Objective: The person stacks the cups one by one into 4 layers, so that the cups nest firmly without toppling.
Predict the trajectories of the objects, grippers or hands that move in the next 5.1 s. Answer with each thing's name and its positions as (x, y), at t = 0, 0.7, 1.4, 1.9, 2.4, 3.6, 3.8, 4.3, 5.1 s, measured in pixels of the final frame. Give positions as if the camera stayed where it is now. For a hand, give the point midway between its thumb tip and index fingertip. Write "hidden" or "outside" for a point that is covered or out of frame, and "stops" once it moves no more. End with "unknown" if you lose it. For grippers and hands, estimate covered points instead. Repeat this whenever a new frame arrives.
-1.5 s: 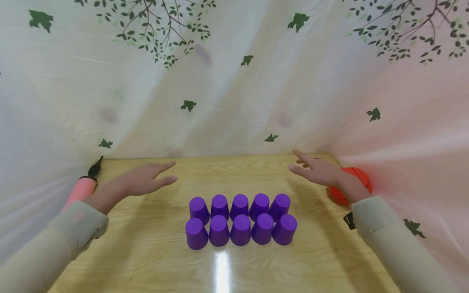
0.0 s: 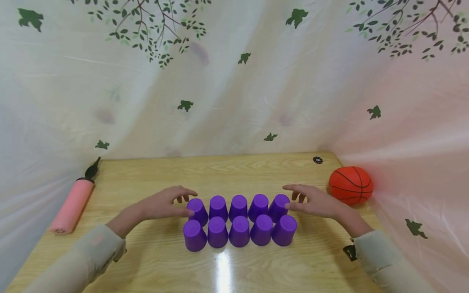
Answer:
purple plastic cup: (198, 211) (198, 211) (202, 192) (220, 181) (227, 179) (234, 181) stops
purple plastic cup: (279, 207) (279, 207) (279, 207) (279, 206) (279, 206) (280, 206) (280, 206) (281, 204) (273, 181)
left hand: (196, 204) (197, 208) (203, 186) (222, 176) (230, 173) (236, 175) stops
right hand: (285, 197) (282, 201) (280, 203) (278, 204) (279, 205) (280, 204) (280, 204) (280, 202) (272, 177)

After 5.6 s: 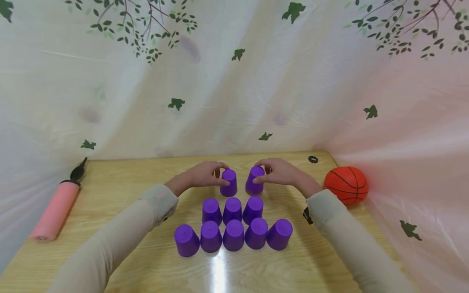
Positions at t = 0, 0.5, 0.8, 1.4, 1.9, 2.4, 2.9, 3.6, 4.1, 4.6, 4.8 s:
purple plastic cup: (255, 181) (250, 182) (248, 181) stops
purple plastic cup: (212, 211) (212, 211) (212, 211) (212, 211) (212, 211) (212, 211) (212, 211) (211, 210) (209, 208) (205, 195) (205, 192)
left hand: (231, 177) (231, 177) (231, 178) (230, 178) (230, 179) (219, 176) (211, 199) (212, 208) (210, 203) (207, 188) (207, 185)
right hand: (253, 176) (249, 177) (247, 177) (242, 178) (244, 177) (248, 175) (253, 174) (257, 175) (260, 191) (257, 200) (255, 202)

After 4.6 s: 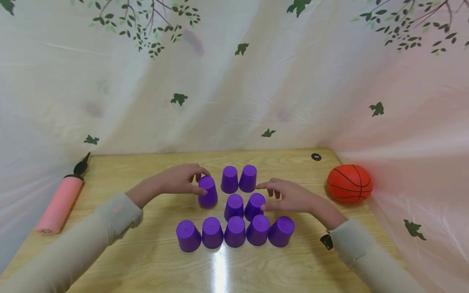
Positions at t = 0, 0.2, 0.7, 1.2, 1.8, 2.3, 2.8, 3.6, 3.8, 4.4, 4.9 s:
purple plastic cup: (207, 192) (207, 189) (207, 182) (210, 179) stops
purple plastic cup: (255, 206) (255, 206) (255, 206) (255, 206) (255, 206) (255, 206) (255, 206) (257, 204) (258, 202) (267, 189) (270, 184)
left hand: (209, 185) (209, 182) (209, 175) (212, 174) (213, 173) (213, 174) (213, 175) (209, 174) (207, 175) (204, 180) (219, 197)
right hand: (259, 198) (257, 200) (255, 203) (254, 203) (254, 204) (254, 205) (254, 205) (256, 201) (258, 199) (267, 186) (269, 180)

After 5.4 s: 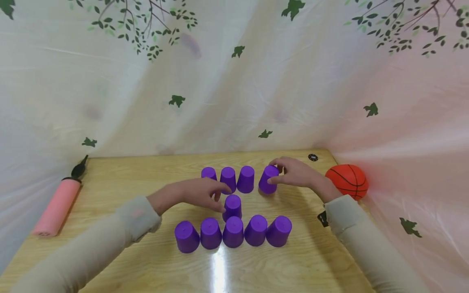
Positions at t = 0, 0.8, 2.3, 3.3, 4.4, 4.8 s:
purple plastic cup: (232, 207) (233, 207) (233, 207) (230, 185) (210, 154) (213, 157)
left hand: (229, 202) (234, 203) (234, 207) (230, 182) (209, 151) (214, 153)
right hand: (269, 176) (264, 176) (264, 176) (264, 175) (285, 197) (284, 218)

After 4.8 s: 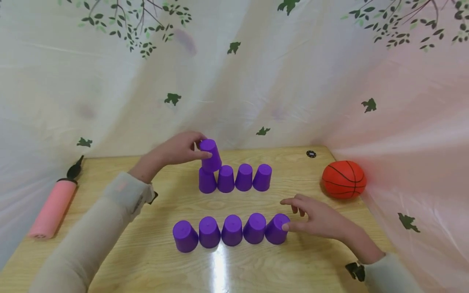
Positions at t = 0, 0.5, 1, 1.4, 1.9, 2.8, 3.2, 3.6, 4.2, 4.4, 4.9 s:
purple plastic cup: (278, 229) (278, 229) (278, 230) (278, 230) (278, 230) (278, 230) (278, 230) (278, 230) (278, 229) (278, 228) (279, 212)
left hand: (211, 151) (217, 155) (217, 156) (217, 157) (218, 156) (218, 157) (217, 157) (217, 156) (202, 156) (199, 169) (184, 207)
right hand: (282, 216) (281, 223) (279, 227) (279, 227) (279, 227) (279, 227) (279, 227) (279, 227) (278, 227) (279, 225) (282, 209)

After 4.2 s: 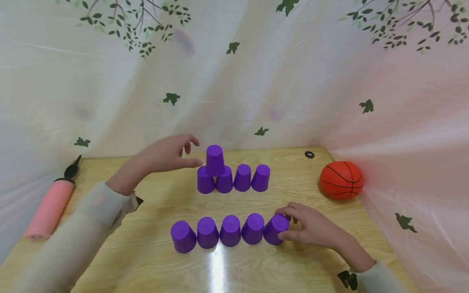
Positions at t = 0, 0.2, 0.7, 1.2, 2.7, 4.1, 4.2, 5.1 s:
purple plastic cup: (276, 229) (276, 228) (278, 212) (278, 191) (262, 162) (258, 161) stops
left hand: (201, 156) (198, 169) (183, 207) (174, 232) (182, 235) stops
right hand: (277, 227) (277, 225) (280, 208) (280, 188) (263, 157) unknown

